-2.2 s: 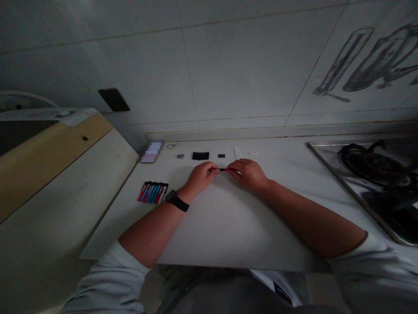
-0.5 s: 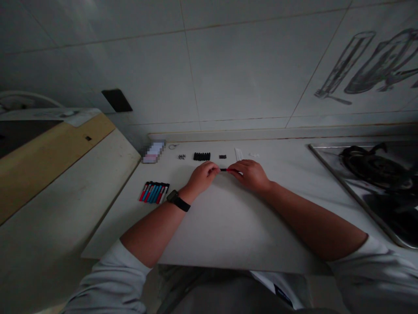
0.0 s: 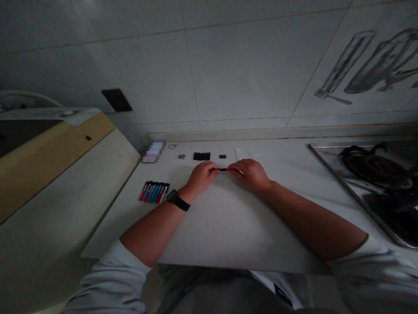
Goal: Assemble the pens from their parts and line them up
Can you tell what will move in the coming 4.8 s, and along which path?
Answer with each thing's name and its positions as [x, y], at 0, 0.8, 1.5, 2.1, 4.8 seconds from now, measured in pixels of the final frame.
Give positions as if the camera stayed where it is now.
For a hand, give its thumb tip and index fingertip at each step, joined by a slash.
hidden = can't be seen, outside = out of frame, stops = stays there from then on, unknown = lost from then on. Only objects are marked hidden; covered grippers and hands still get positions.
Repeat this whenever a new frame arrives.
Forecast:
red pen with black grip: [229, 170] [233, 164] [242, 161] [247, 155] hidden
right hand: [230, 171]/[228, 170] [237, 155]/[236, 154] [243, 150]/[245, 143] [248, 145]/[250, 138] unknown

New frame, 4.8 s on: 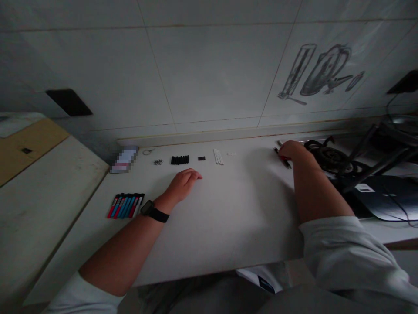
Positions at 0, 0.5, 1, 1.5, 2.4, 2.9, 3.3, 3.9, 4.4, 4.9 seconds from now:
white pen barrel with black clip: [138, 206] [138, 206] [138, 206] [138, 206] [138, 206] [138, 206] [138, 206] [148, 203] [176, 193] [189, 183]
left hand: [197, 173]/[201, 180] [197, 173]/[202, 180] [198, 173]/[202, 180] [201, 176]/[203, 181] [140, 189]/[142, 185] [142, 196]/[143, 190] [146, 196]/[144, 194] [150, 194]/[148, 194] [176, 183]/[176, 182] [186, 184]/[187, 184]

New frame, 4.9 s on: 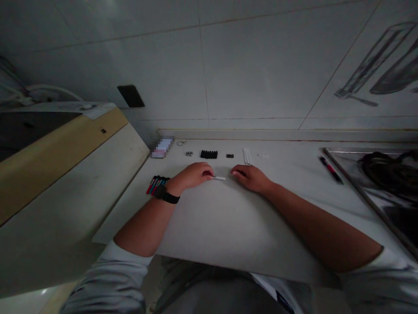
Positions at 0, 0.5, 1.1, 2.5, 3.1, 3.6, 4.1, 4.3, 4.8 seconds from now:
white pen barrel with black clip: [217, 178] [229, 169] [233, 171] [225, 171] stops
small white plastic pen part: hidden hidden hidden hidden hidden hidden [274, 155] [274, 156] [254, 157]
left hand: [212, 178]/[213, 178] [222, 180]/[224, 170] [224, 183]/[225, 173] [221, 175]/[221, 174] [221, 176]/[222, 175] [221, 177]/[222, 175] [221, 176]/[222, 174] stops
right hand: [233, 175]/[231, 176] [236, 166]/[235, 166] [236, 164]/[238, 166] [275, 149]/[273, 146] [269, 158]/[268, 157] [271, 157]/[270, 157] [275, 156]/[273, 156] [275, 156]/[273, 155] [254, 158]/[256, 157]

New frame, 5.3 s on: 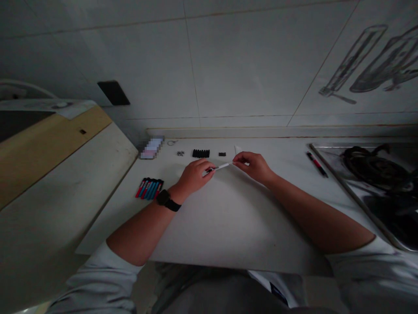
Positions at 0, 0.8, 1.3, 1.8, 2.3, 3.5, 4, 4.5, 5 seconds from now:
small white plastic pen part: hidden hidden hidden hidden hidden [261, 152] [261, 150] [230, 163] [228, 165]
right hand: [233, 164]/[233, 164] [269, 140]/[270, 141] [258, 148]/[261, 149] [265, 151]/[265, 151] [265, 149]/[263, 150] [263, 153]/[261, 153] [263, 151]/[261, 151] [232, 164]/[231, 166] [231, 166]/[229, 166]

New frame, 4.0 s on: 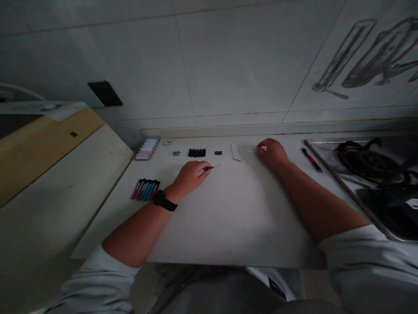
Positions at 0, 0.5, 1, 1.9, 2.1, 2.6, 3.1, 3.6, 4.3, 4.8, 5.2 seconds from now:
white pen barrel with black clip: [213, 167] [216, 167] [216, 168] [236, 168] [242, 175] [245, 177] [248, 183] [248, 183] [248, 183] [248, 183] hidden
black pen grip section: [204, 153] [204, 153] [204, 153] [204, 153] [204, 153] [204, 153] [204, 153] [204, 153] [206, 153] [223, 147] [232, 160]
small metal pen tip: hidden hidden hidden hidden hidden hidden hidden hidden [180, 153] [210, 147] [221, 159]
small white plastic pen part: [257, 147] [226, 161] [224, 163] hidden hidden hidden hidden hidden hidden hidden hidden
left hand: [210, 171]/[211, 169] [211, 172]/[212, 170] [212, 173]/[213, 171] [214, 175]/[215, 171] [213, 174]/[214, 171] [198, 163]/[200, 161] [170, 151]/[171, 147] [178, 154]/[180, 153] [180, 155]/[182, 156] [210, 149]/[211, 148] [220, 161]/[220, 160]
right hand: [259, 148]/[257, 148] [228, 162]/[227, 164] [227, 164]/[226, 165] [230, 171]/[230, 170] [239, 178]/[240, 179] [239, 182]/[240, 178] [230, 165]/[229, 164] [213, 157]/[206, 150] [209, 155]/[207, 156] [222, 150]/[220, 148] [230, 163]/[228, 161]

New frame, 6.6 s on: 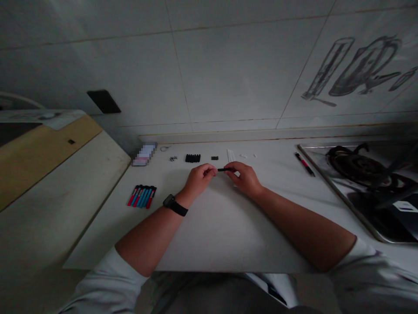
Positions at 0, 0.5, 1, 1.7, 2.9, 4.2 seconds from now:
black pen grip section: [225, 169] [223, 169] [222, 169] [223, 171] [210, 168] [213, 171]
right hand: [226, 172]/[224, 170] [227, 172]/[225, 170] [226, 173]/[225, 169] [226, 171]/[225, 172] [223, 158]/[219, 157] [229, 163]/[226, 164]

